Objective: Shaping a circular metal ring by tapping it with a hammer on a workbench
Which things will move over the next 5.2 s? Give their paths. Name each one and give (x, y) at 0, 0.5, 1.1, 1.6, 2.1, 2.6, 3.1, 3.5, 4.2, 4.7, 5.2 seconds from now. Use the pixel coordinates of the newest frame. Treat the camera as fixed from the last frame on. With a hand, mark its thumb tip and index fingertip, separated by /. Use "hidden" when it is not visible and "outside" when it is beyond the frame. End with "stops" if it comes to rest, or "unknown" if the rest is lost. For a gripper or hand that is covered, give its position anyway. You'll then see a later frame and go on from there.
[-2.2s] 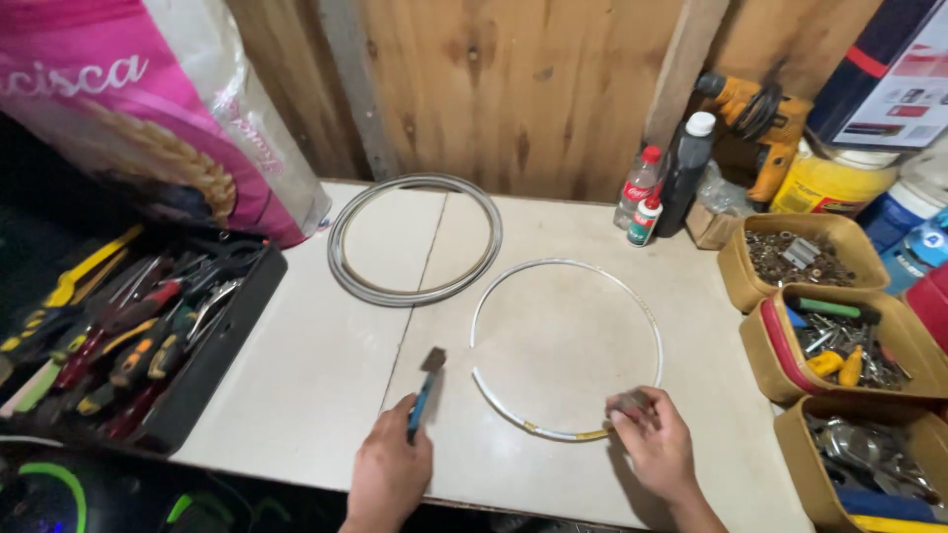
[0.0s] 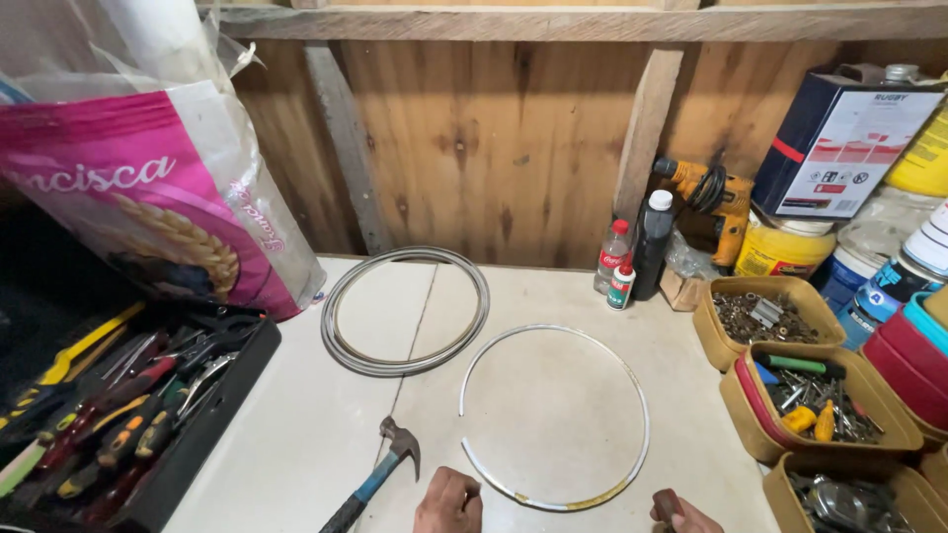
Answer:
claw hammer with blue and black handle: (373, 480) (373, 480) (373, 480) (373, 480) (373, 480) (373, 480) (373, 480) (399, 480) (490, 483) (487, 480) (480, 482)
thin open metal ring with yellow patch: (554, 417) (554, 417) (554, 417) (554, 417) (554, 417) (562, 393) (562, 384) stops
short screwdriver with dark red handle: hidden hidden (629, 502) (628, 500) (641, 499) (665, 503) (589, 444) (581, 436) (576, 444) (580, 452) (580, 455)
left hand: (472, 489)/(475, 493) (488, 474)/(498, 448) (506, 476)/(506, 463) (429, 501)/(423, 458) (488, 470)/(499, 454) (514, 461)/(515, 445) (409, 496)/(388, 454) (398, 508)/(396, 474) (495, 506)/(487, 474) (489, 508)/(491, 480) (486, 507)/(482, 479)

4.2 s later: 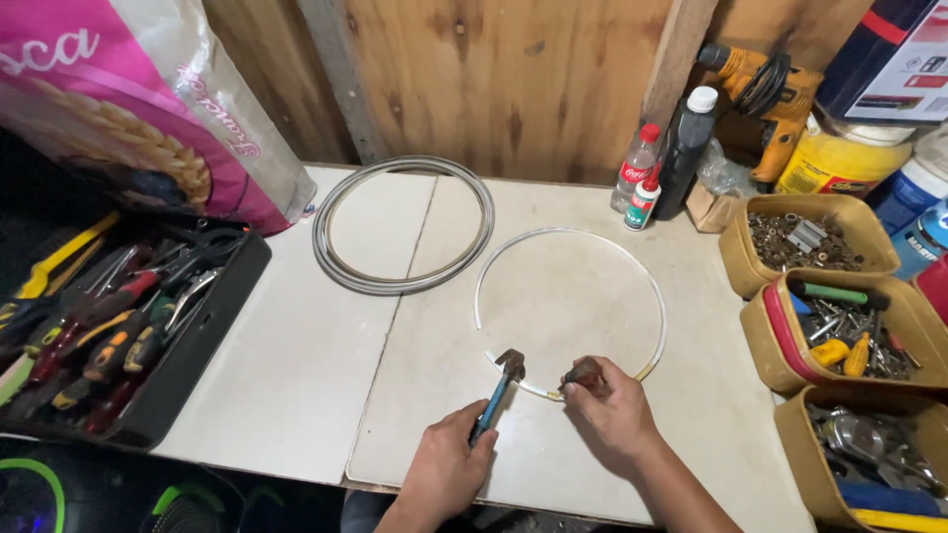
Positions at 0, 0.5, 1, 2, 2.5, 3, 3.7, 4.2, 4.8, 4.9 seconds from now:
claw hammer with blue and black handle: (484, 417) (481, 416) (475, 418) (473, 421) (474, 422) (471, 421) (474, 415) (465, 417) (433, 406) (435, 404)
short screwdriver with dark red handle: (579, 376) (583, 383) (583, 387) (577, 390) (578, 388) (579, 389) (580, 390) (590, 383) (644, 371) (653, 373)
left hand: (491, 435)/(484, 403) (485, 437)/(488, 410) (482, 436)/(480, 408) (481, 434)/(474, 409) (480, 434)/(475, 409) (477, 434)/(476, 409) (476, 430)/(476, 405) (474, 430)/(477, 412) (446, 418)/(444, 409) (450, 409)/(441, 399)
right hand: (572, 387)/(574, 374) (576, 394)/(580, 378) (574, 399)/(579, 381) (569, 404)/(573, 384) (572, 400)/(576, 382) (574, 399)/(580, 381) (570, 402)/(576, 386) (581, 392)/(588, 382) (643, 372)/(639, 366) (655, 375)/(651, 372)

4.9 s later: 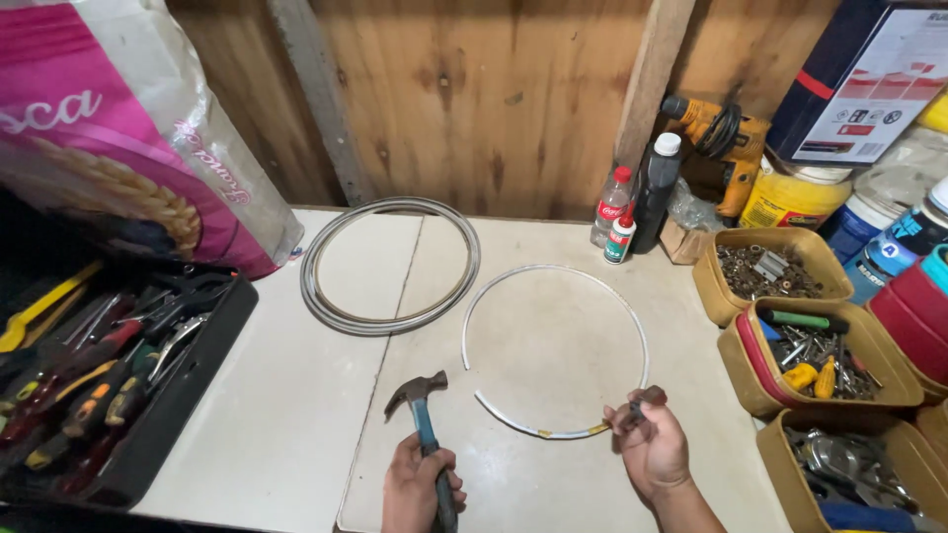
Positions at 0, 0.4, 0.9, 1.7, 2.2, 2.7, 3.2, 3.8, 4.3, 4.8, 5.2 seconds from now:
claw hammer with blue and black handle: (428, 447) (392, 436) (387, 428) (387, 428) (387, 428) (367, 442) (323, 462) stops
thin open metal ring with yellow patch: (555, 351) (555, 351) (555, 351) (555, 351) (555, 351) (558, 352) (561, 362) (554, 358) (552, 281) (506, 261) (502, 261)
short screwdriver with dark red handle: (640, 406) (644, 413) (641, 415) (629, 418) (627, 438) (590, 435) (578, 448) (647, 443) (684, 411) (655, 405) (649, 404)
left hand: (444, 451)/(434, 442) (389, 472)/(384, 431) (512, 457)/(517, 423) (463, 429)/(475, 389) (459, 396)/(466, 356) (389, 418)/(407, 386) (398, 417)/(392, 396) (468, 355)/(472, 362) (484, 393)/(482, 382) (448, 407)/(443, 392) (444, 407)/(438, 395)
right hand: (642, 407)/(637, 404) (647, 411)/(629, 402) (640, 413)/(619, 403) (625, 413)/(612, 397) (624, 429)/(613, 420) (578, 444)/(570, 429) (575, 457)/(571, 446) (620, 442)/(617, 428) (648, 404)/(670, 387) (619, 393)/(627, 360) (612, 392)/(619, 361)

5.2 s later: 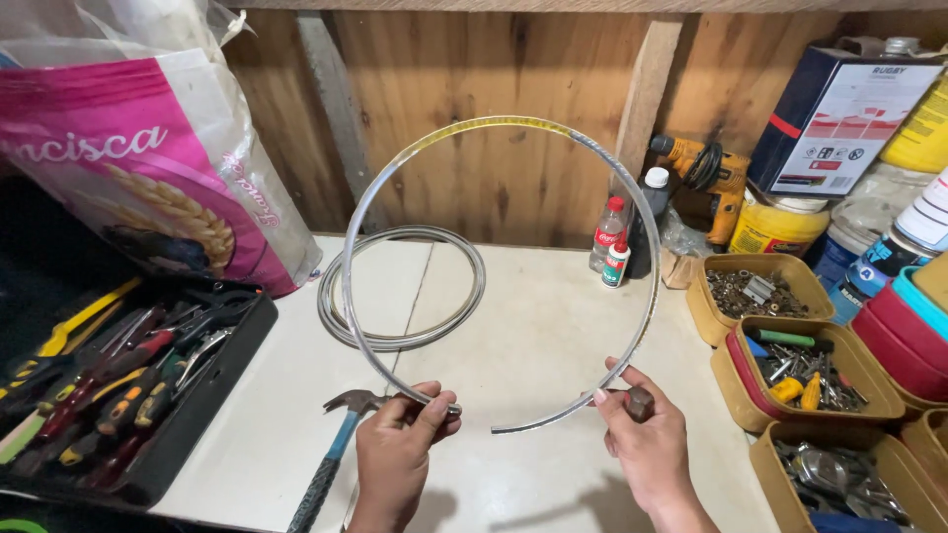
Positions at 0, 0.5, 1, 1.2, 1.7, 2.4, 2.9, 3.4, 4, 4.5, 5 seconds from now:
claw hammer with blue and black handle: (335, 452) (335, 452) (335, 452) (335, 452) (335, 452) (335, 450) (367, 461) (418, 470) stops
thin open metal ring with yellow patch: (502, 274) (548, 388) (547, 382) (556, 379) (537, 370) (544, 361) stops
short screwdriver with dark red handle: (635, 401) (636, 460) (606, 469) (600, 468) (565, 493) (564, 409) (551, 414) stops
left hand: (447, 397)/(442, 390) (483, 428)/(484, 431) (488, 455)/(448, 417) (505, 464)/(478, 427) (467, 406)/(464, 395) (370, 466)/(351, 433) (377, 466)/(360, 439) (421, 485)/(431, 463) stops
right hand: (601, 390)/(608, 363) (614, 454)/(613, 456) (580, 453)/(585, 468) (573, 454)/(576, 461) (548, 489)/(549, 492) (557, 420)/(561, 393) (549, 420)/(550, 404) (547, 429)/(555, 410) stops

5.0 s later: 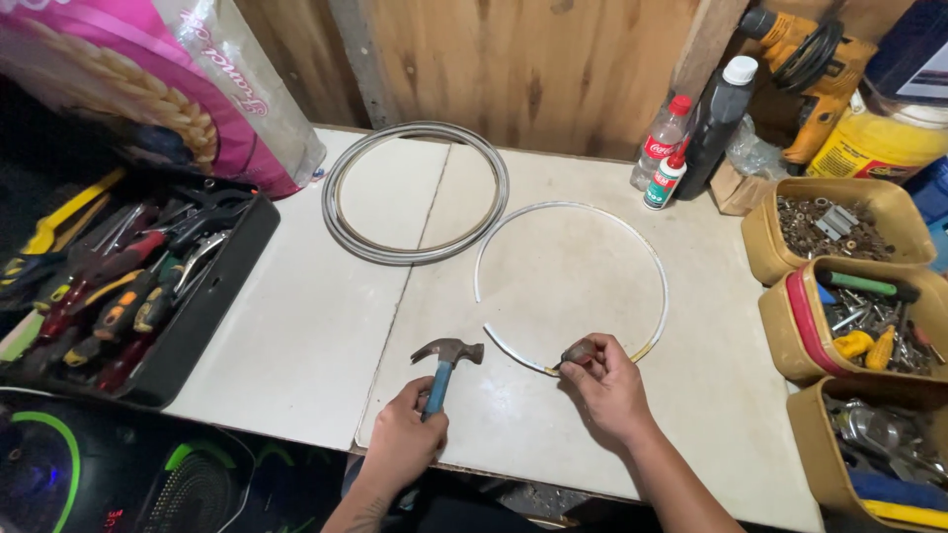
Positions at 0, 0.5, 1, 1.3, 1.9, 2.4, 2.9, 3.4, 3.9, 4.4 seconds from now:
claw hammer with blue and black handle: (432, 409) (426, 399) (410, 366) (405, 371) stops
thin open metal ring with yellow patch: (570, 287) (570, 287) (570, 287) (570, 287) (584, 300) (590, 209) (573, 361) (518, 401) stops
short screwdriver with dark red handle: (576, 354) (585, 354) (581, 354) (583, 356) (655, 364) (653, 386) (720, 423) (611, 387) hidden hidden
left hand: (434, 421)/(440, 386) (423, 412)/(424, 380) (406, 377)/(415, 355) (507, 394)/(510, 355) (548, 374)/(549, 370) (512, 291)/(522, 264) (540, 427)/(548, 407) (422, 421)/(422, 391) (263, 453)/(246, 434) (402, 417)/(384, 380)
right hand: (566, 368)/(579, 351) (577, 360)/(587, 345) (572, 362)/(583, 342) (575, 362)/(579, 343) (646, 366)/(657, 347) (645, 368)/(653, 369) (693, 384)/(707, 385) (585, 374)/(594, 371) unknown

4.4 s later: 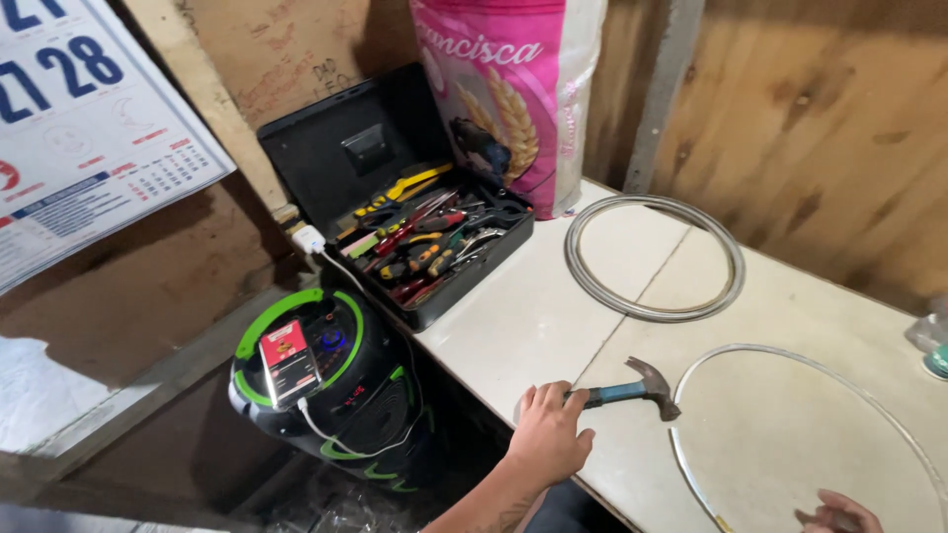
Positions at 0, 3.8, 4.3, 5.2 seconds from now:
claw hammer with blue and black handle: (600, 395) (472, 332) stops
left hand: (589, 432)/(584, 393) (289, 362)/(298, 335) (281, 353)/(290, 327) (627, 452)/(633, 433)

